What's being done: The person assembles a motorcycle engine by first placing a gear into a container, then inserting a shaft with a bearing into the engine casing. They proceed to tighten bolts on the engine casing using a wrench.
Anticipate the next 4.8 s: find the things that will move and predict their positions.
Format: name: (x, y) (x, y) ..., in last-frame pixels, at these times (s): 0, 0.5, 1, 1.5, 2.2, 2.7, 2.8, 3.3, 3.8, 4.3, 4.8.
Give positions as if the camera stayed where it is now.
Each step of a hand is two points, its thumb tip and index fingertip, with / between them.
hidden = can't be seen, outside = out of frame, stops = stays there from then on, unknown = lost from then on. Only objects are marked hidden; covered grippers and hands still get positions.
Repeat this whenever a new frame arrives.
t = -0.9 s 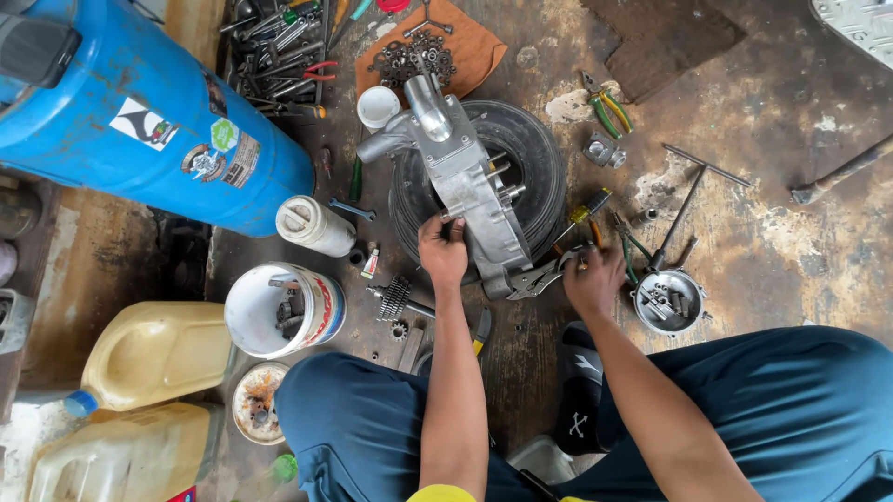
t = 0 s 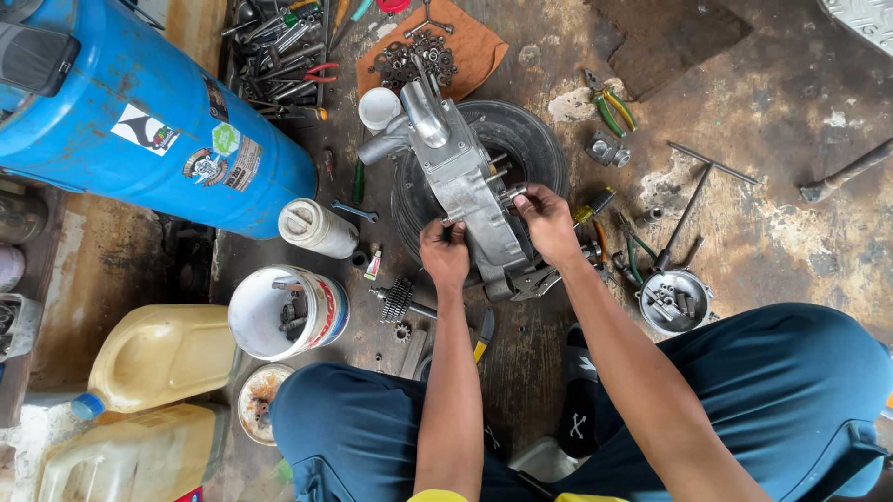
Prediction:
right hand: (519, 198)/(515, 193) (518, 199)/(517, 191) (500, 207)/(505, 209) (502, 206)/(505, 212) (501, 208)/(505, 213) (526, 188)/(524, 189) (526, 188)/(523, 190) (526, 189)/(523, 193) (524, 189)/(522, 194) (520, 195)/(519, 193) (506, 208)/(508, 207)

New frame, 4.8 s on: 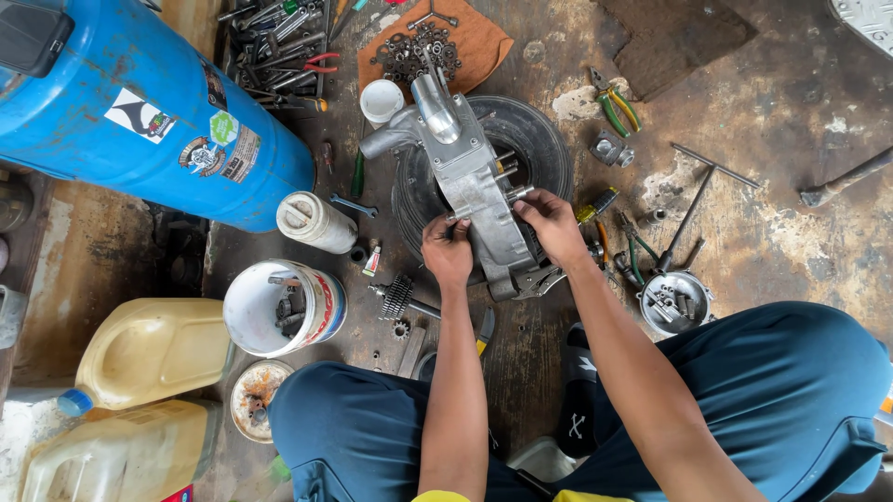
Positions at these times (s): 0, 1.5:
left hand: (466, 221)/(459, 223) (435, 216)/(442, 194)
right hand: (514, 204)/(516, 202) (528, 221)/(532, 215)

